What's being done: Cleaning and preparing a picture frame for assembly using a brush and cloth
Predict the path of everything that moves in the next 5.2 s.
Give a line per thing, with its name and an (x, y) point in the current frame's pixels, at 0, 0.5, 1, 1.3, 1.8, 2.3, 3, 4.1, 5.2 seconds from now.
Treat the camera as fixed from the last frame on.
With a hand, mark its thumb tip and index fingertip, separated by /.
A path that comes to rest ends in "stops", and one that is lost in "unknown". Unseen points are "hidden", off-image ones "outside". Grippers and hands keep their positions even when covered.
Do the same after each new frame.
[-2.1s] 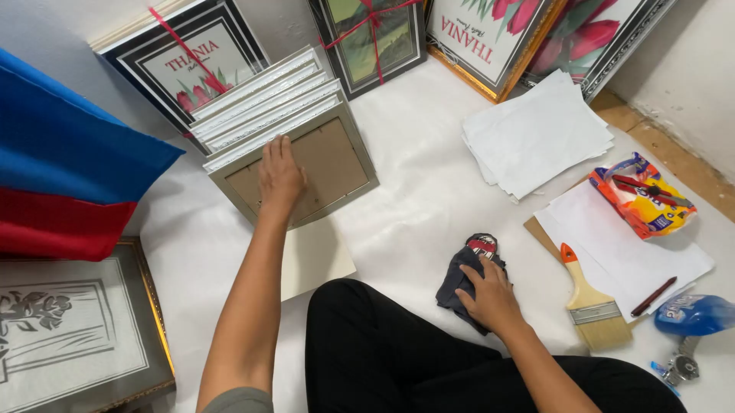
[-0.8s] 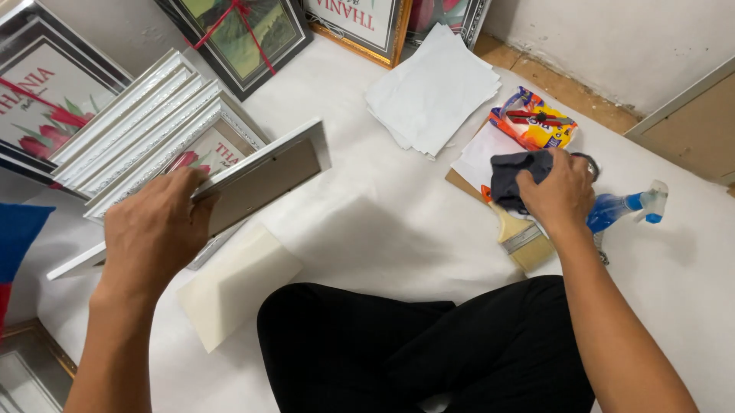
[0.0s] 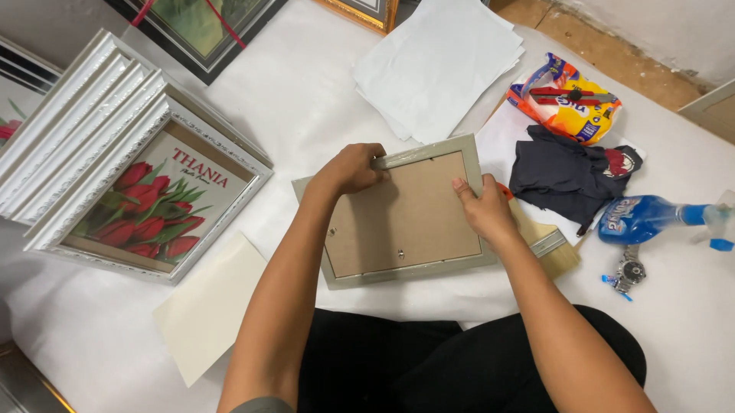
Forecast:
silver picture frame with brown backing: (400, 215) (384, 225) (381, 223) (383, 227) (379, 227) (379, 225) (382, 226) (381, 225) (377, 230)
wooden paintbrush with orange tip: (535, 235) (535, 235) (509, 235) (494, 221) (308, 280) (450, 243) (334, 266) (342, 252) (432, 230)
left hand: (382, 177)/(382, 161) (374, 190)/(368, 156) (306, 213)/(285, 213) (312, 225)/(295, 228) (315, 236)/(291, 221) (319, 234)/(294, 217) (306, 211)/(298, 224) (313, 224)/(294, 220) (309, 230)/(291, 229)
right hand: (454, 182)/(470, 194) (458, 199)/(469, 187) (504, 228)/(520, 222) (485, 210)/(505, 205) (328, 288)/(319, 274) (469, 249)/(460, 236) (338, 262)/(339, 252) (354, 255)/(350, 240) (439, 234)/(436, 221)

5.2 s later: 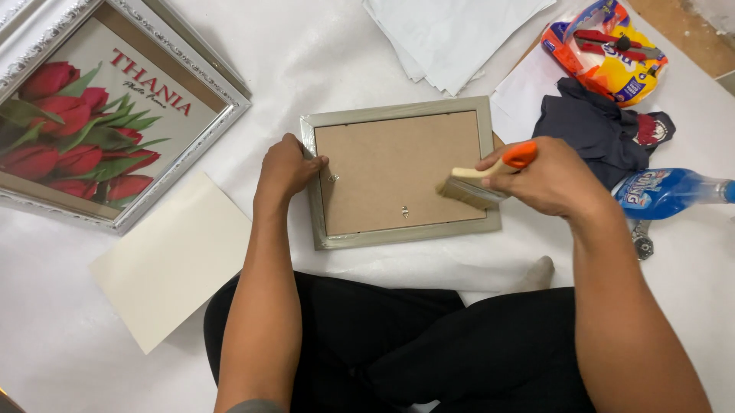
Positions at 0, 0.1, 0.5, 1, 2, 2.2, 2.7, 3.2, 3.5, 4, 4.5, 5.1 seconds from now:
wooden paintbrush with orange tip: (482, 180) (447, 183) (365, 222) (450, 170) (432, 112) (282, 147) (297, 152) (383, 127) (244, 151) (252, 259) (541, 242) (576, 256)
left hand: (324, 159)/(301, 156) (324, 161)/(301, 155) (324, 160)/(301, 154) (325, 159)/(303, 153) (326, 155)/(303, 148) (325, 158)/(303, 148) (325, 159)/(304, 146) (330, 159)/(308, 151) (302, 125)/(307, 151) (313, 125)/(308, 149) (335, 142)/(311, 153) (337, 138)/(311, 147)
right hand: (490, 186)/(485, 170) (471, 195)/(463, 178) (391, 235)/(382, 226) (495, 183)/(489, 172) (508, 98)/(511, 90) (421, 135)/(420, 119) (431, 134)/(424, 120) (477, 99)/(480, 97) (350, 112)/(357, 106) (371, 213)/(367, 201) (559, 184)/(563, 188) (557, 147)/(569, 152)

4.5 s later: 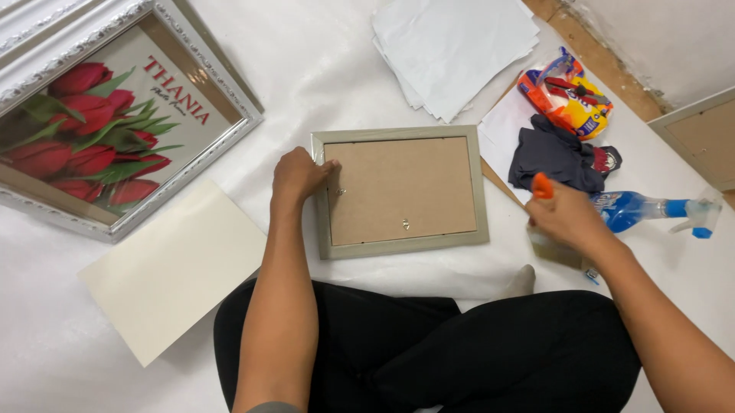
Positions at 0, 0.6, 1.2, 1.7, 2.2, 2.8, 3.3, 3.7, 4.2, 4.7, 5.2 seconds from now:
silver picture frame with brown backing: (400, 190) (407, 191) (406, 188) (419, 193) stops
dark gray cloth: (559, 158) (559, 158) (577, 147) (513, 140) (463, 159) (475, 151) (426, 181) (425, 169) (439, 159) (441, 160) (438, 168)
wooden paintbrush with orange tip: (547, 220) (542, 240) stops
left hand: (335, 165)/(310, 174) (338, 160)/(311, 169) (330, 135)/(297, 133) (418, 154)/(410, 145) (438, 170)/(430, 170) (430, 186)/(420, 184) (355, 150)/(415, 153) (389, 153)/(416, 147) (399, 151)/(405, 149) (404, 159)/(389, 154) (381, 162)/(365, 149)
right hand: (532, 205)/(534, 209) (525, 177)/(534, 182) (621, 135)/(609, 147) (577, 140)/(565, 121) (489, 159)/(478, 160) (516, 128)/(500, 148) (455, 158)/(445, 177) (437, 158)/(448, 153) (443, 169)/(448, 136) (452, 150)/(441, 146) (442, 160)/(438, 165)

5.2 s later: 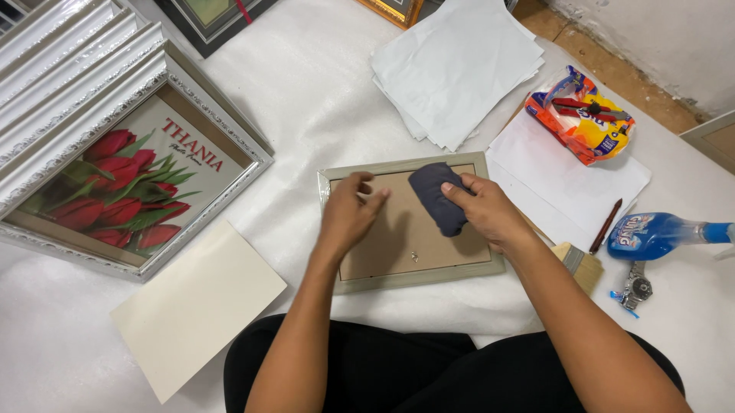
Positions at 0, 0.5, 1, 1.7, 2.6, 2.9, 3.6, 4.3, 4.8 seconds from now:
silver picture frame with brown backing: (409, 223) (397, 224) (384, 218) (396, 224) (396, 223) (391, 220) (390, 218) (380, 218) (392, 219)
dark gray cloth: (438, 197) (393, 199) (301, 284) (414, 289) (457, 220) (448, 186) (340, 164) (280, 260) (446, 205)
left hand: (386, 193)/(371, 181) (330, 207)/(316, 195) (336, 207)/(318, 190) (340, 212)/(319, 191) (340, 212)/(319, 193) (337, 212)/(316, 192) (327, 207)/(322, 196) (319, 191)/(298, 184) (331, 200)/(309, 192)
right hand: (445, 187)/(443, 192) (420, 217)/(417, 196) (361, 308)/(349, 285) (456, 285)/(445, 270) (494, 225)/(488, 212) (486, 191)/(479, 181) (380, 172)/(384, 164) (332, 275)/(331, 273) (491, 223)/(484, 208)

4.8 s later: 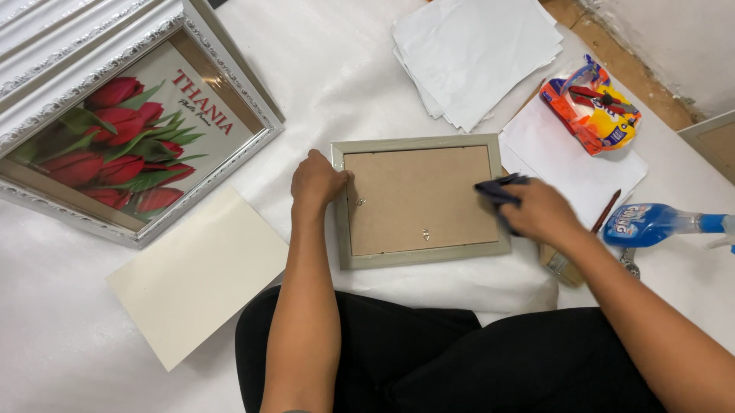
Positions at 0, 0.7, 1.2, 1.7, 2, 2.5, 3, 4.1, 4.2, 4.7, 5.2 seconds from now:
dark gray cloth: (500, 192) (558, 169) stops
wooden paintbrush with orange tip: (555, 259) (555, 259) (579, 231) (544, 234) (530, 205) (408, 223) (549, 197) (543, 155) (549, 135) (501, 156) (344, 161)
left hand: (346, 176)/(321, 166) (355, 197)/(327, 174) (357, 202)/(327, 172) (360, 207)/(324, 173) (360, 208)/(325, 174) (353, 210)/(325, 178) (355, 209)/(327, 176) (356, 208)/(327, 175) (355, 208)/(327, 176) (347, 190)/(326, 176) (330, 186)/(322, 175)
right hand: (508, 211)/(500, 195) (522, 221)/(529, 200) (523, 213)/(530, 210) (536, 219)/(526, 213) (491, 200)/(508, 199) (393, 246)/(390, 236) (514, 223)/(513, 221) (523, 161)/(530, 166) (518, 145)/(524, 140) (492, 181)/(482, 164) (367, 161)/(363, 154)

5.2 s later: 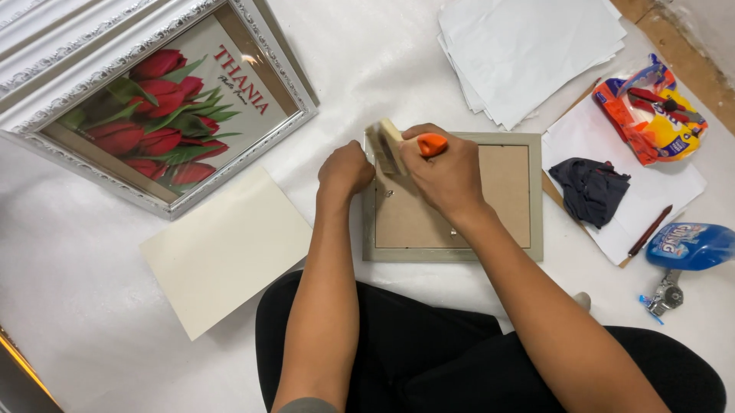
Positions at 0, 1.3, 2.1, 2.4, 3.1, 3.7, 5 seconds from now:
wooden paintbrush with orange tip: (397, 147) (618, 194) (633, 237) stops
left hand: (363, 170)/(355, 158) (385, 189)/(368, 186) (381, 191)/(366, 186) (379, 191)/(370, 182) (375, 188)/(374, 186) (373, 174)/(370, 174) (361, 170)/(352, 167)
right hand: (405, 147)/(403, 139) (581, 172)/(591, 185) (571, 196)/(594, 178) (536, 205)/(537, 203) (540, 206)/(533, 201) (511, 211)/(513, 209) (436, 229)/(436, 210)

